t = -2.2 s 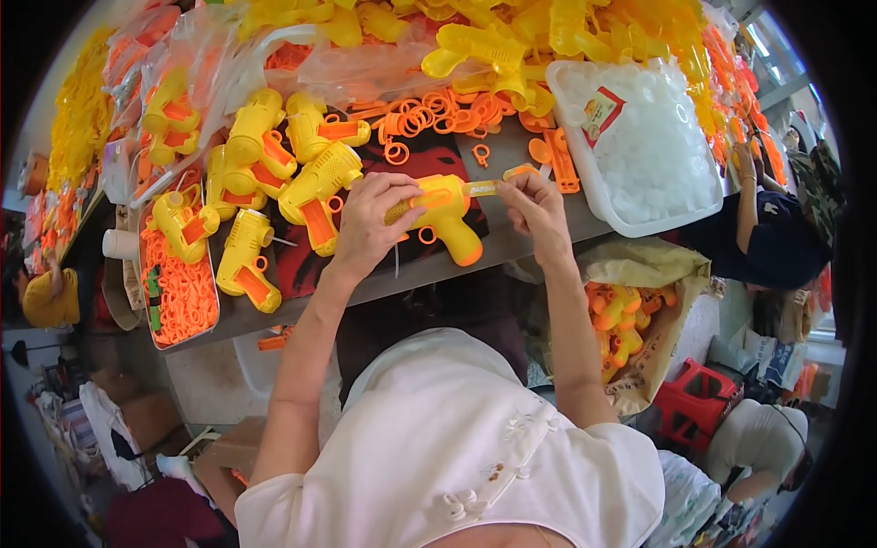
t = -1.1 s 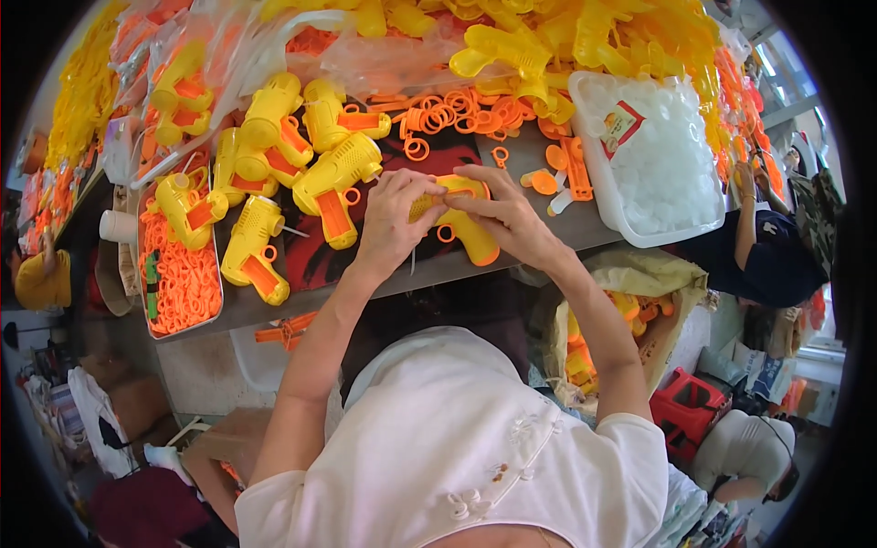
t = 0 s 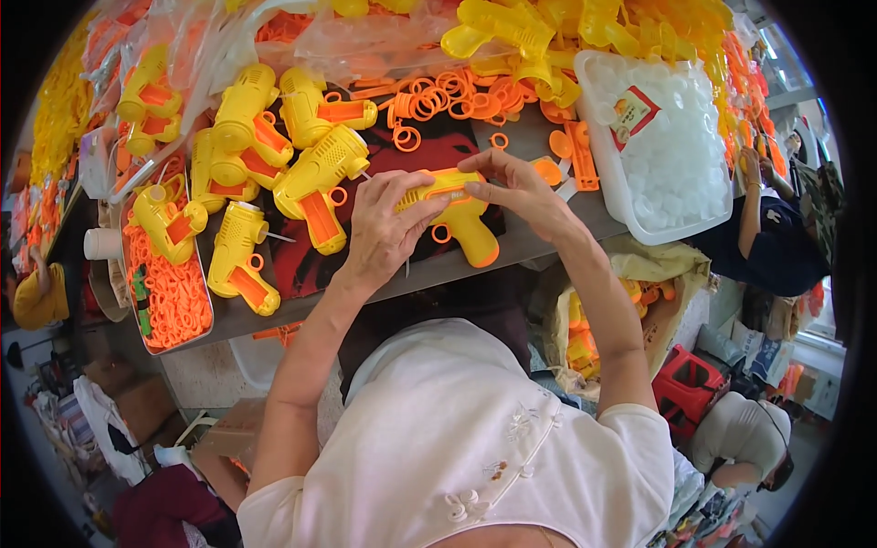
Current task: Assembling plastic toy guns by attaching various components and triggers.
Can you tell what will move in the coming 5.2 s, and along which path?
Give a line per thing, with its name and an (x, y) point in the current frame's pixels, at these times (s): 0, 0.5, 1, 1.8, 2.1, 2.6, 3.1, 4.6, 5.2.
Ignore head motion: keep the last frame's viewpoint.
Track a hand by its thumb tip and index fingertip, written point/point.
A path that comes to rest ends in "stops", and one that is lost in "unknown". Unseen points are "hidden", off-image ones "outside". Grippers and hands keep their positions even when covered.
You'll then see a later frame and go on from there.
yellow toy gun with open orange grip: (321, 177) (321, 177) (321, 177) (324, 166) (306, 199) (300, 222) (306, 248) (294, 270) (358, 205)
metal bowl of orange rings: hidden hidden hidden hidden hidden hidden hidden (442, 295) (472, 297)
left hand: (435, 215)/(443, 201) (429, 215)/(445, 200) (434, 217)/(440, 207) (331, 180)/(306, 139) (325, 212)/(285, 168) (308, 228)/(276, 197) (320, 256)/(280, 220) (310, 271)/(269, 241) (444, 286)/(436, 266)
right hand: (465, 187)/(462, 172) (462, 188)/(460, 171) (458, 211)/(457, 175) (594, 261)/(604, 249) (519, 126)/(519, 107) (515, 203)/(509, 187) (429, 225)/(428, 210) (449, 237)/(458, 223) (454, 234)/(456, 217)

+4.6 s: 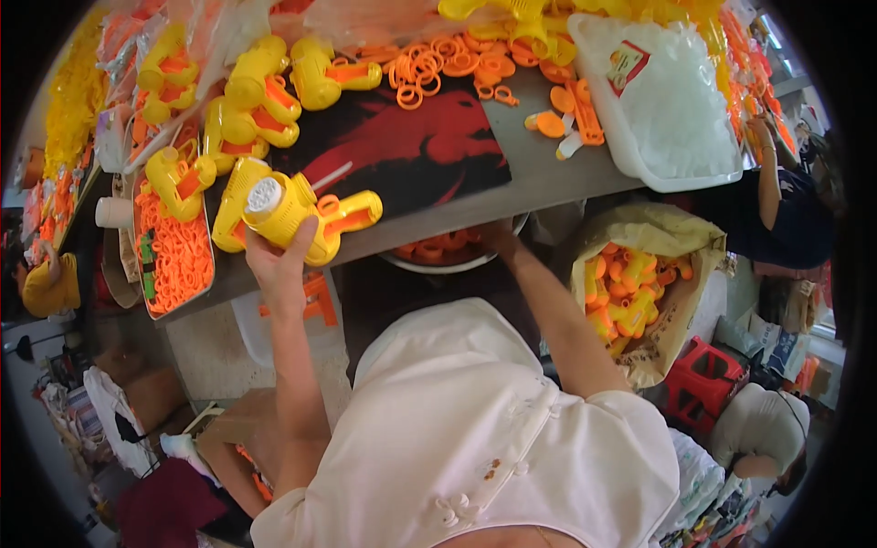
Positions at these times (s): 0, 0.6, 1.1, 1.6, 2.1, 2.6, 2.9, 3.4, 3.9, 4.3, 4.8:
yellow toy gun with open orange grip: (299, 219) (362, 148) stops
metal bowl of orange rings: (449, 248) (479, 243) (461, 245) stops
handful of orange rings: hidden hidden (461, 236) (465, 237) (462, 234) (459, 237) (461, 232) (494, 254) (559, 226) (507, 64) (517, 76)
left hand: (313, 216)/(275, 191) (450, 230)/(442, 211) (468, 247)/(454, 208) (456, 238)/(447, 215) (460, 215)/(453, 207) (457, 244)/(454, 211) (460, 249)/(456, 212) (489, 280)/(498, 248) (547, 241)/(555, 209) (483, 50)/(480, 11) (520, 87)/(518, 52)
right hand: (461, 212)/(470, 199) (466, 206)/(468, 191) (451, 213)/(460, 194) (466, 198)/(466, 192) (459, 196)/(458, 180) (479, 205)/(469, 202) (480, 214)/(469, 210) (512, 250)/(504, 243) (584, 227)/(574, 202) (543, 66)/(557, 54) (497, 251)/(504, 237)

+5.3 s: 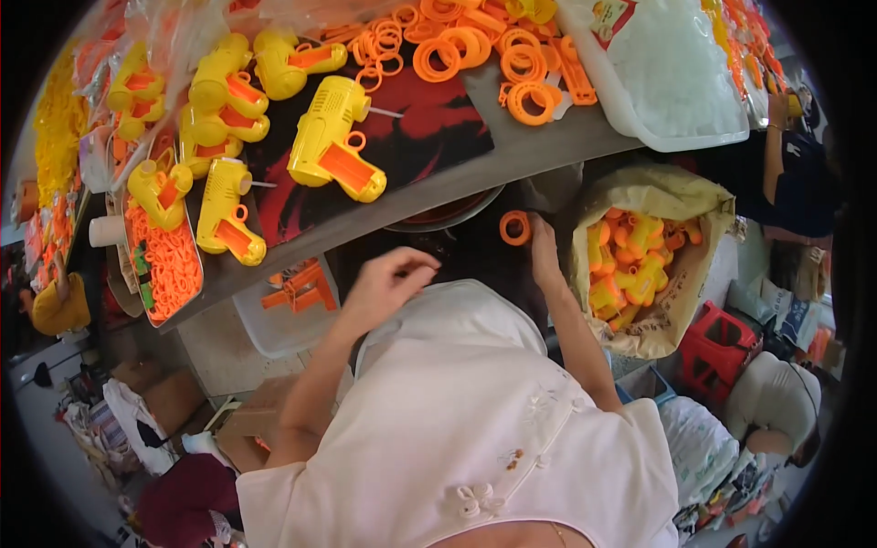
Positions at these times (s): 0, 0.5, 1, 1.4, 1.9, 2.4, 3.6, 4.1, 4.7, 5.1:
wide orange muzzle ring: (515, 227) hidden hidden hidden hidden hidden (456, 179) (455, 179) (455, 181) (460, 174)
left hand: (419, 266)/(422, 257) (397, 189)/(409, 181) (387, 168)/(404, 159) (393, 215)/(411, 205) (400, 206)/(421, 196) (393, 173)/(413, 169) (334, 282)/(345, 270) stops
right hand: (531, 215)/(520, 220) (482, 159)/(474, 155) (493, 166)/(480, 158) (521, 176)/(488, 160) (474, 211)/(467, 210) (478, 181)/(471, 179) (463, 160)/(454, 159) (462, 157)/(453, 157) stops

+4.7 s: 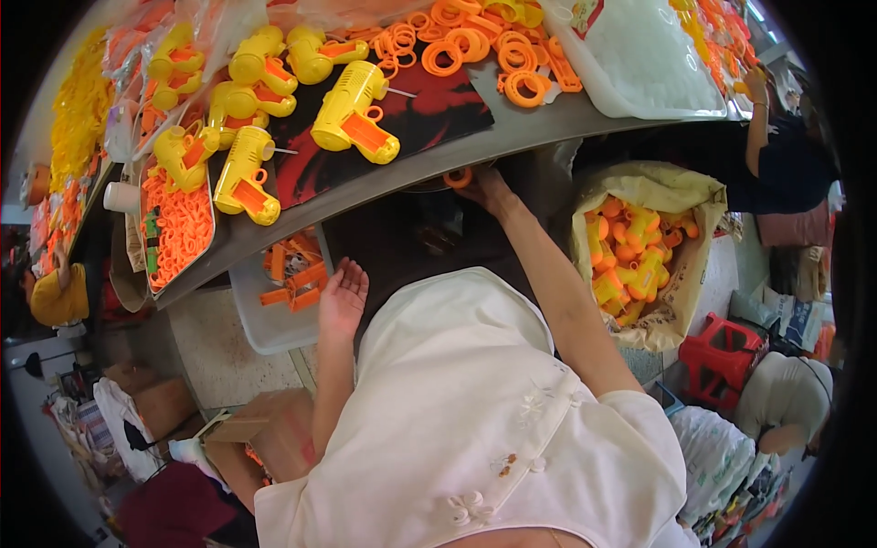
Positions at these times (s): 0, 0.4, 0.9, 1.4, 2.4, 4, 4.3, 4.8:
yellow toy gun with open orange grip: (351, 111) (351, 111) (351, 111) (351, 111) (336, 91) (388, 98) (412, 138) (347, 128)
wide orange muzzle ring: (458, 177) (462, 171) (467, 187) (459, 207) (433, 116) (414, 72) (388, 80) (350, 96)
left hand: (338, 271)/(344, 259) (343, 269)/(350, 258) (347, 230)/(358, 218) (321, 133)/(322, 124) (356, 108)/(312, 56) (408, 119)/(400, 47) (417, 154)/(429, 98) (374, 142)/(341, 75)
right hand: (466, 153)/(457, 158) (468, 149)/(459, 153) (474, 170)/(461, 172) (470, 194)/(457, 197) (432, 130)/(439, 97) (429, 76)/(405, 43) (397, 75)/(379, 91) (481, 68)/(480, 54)

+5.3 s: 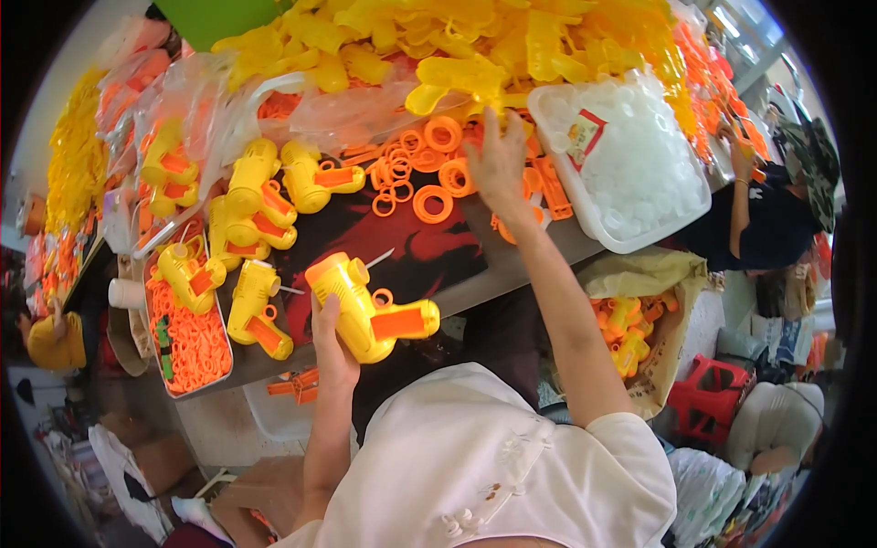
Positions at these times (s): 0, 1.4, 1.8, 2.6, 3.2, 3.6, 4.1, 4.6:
yellow toy gun with open orange grip: (359, 312) (361, 245) (367, 245) (352, 271) (339, 267) (347, 267) (344, 269) (356, 268)
wide orange muzzle ring: (327, 270) (320, 209) (342, 215) (299, 266) hidden hidden hidden hidden
small orange plastic insert: hidden (407, 243) (405, 297) hidden hidden hidden hidden hidden
left hand: (342, 296)/(334, 268) (323, 234)/(343, 210) (394, 257)/(334, 212) (373, 286)/(367, 246) (365, 281)/(319, 248) (370, 282)/(322, 249) (368, 281)/(318, 251) (375, 287)/(328, 249)
right hand: (470, 142)/(493, 110) (409, 243)/(402, 253) (399, 279)/(395, 283) (387, 290)/(388, 237) (447, 175)/(456, 153) (504, 125)/(503, 106) (503, 97)/(516, 91) (497, 139)/(500, 133)

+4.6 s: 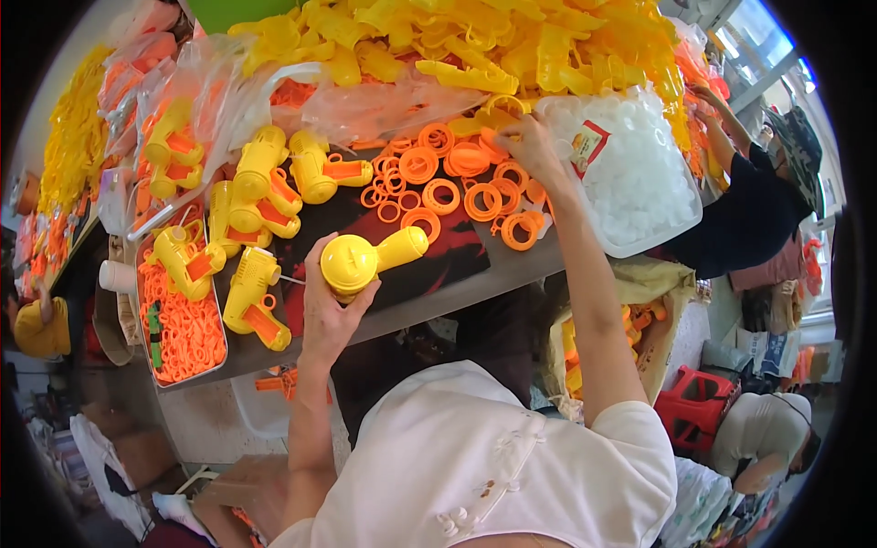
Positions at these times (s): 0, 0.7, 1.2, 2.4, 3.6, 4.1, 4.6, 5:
yellow toy gun with open orange grip: (359, 262) (398, 265) (429, 289) (411, 271) (401, 310) (340, 326) (349, 303) (379, 296)
wide orange muzzle ring: hidden hidden hidden hidden (373, 266) (303, 287) (331, 260) (357, 246)
orange domed end cap: (496, 142) (410, 252) hidden (398, 265) (424, 344) (367, 366) hidden hidden
thin small orange ring: hidden hidden hidden hidden (389, 214) (382, 218) (393, 253) (395, 268)
left hand: (377, 282)/(333, 240) (426, 276)/(395, 227) (439, 305)/(433, 268) (425, 293)/(381, 244) (406, 334)/(387, 275) (330, 317)/(320, 291) (367, 298)/(330, 262) (373, 286)/(356, 250)
right hand: (498, 144)/(501, 138) (420, 225)/(410, 217) (406, 255)/(403, 258) (486, 219)/(456, 225) (438, 292)/(450, 304) (388, 223)/(387, 212) (408, 267)/(402, 238) (405, 263)/(407, 258)

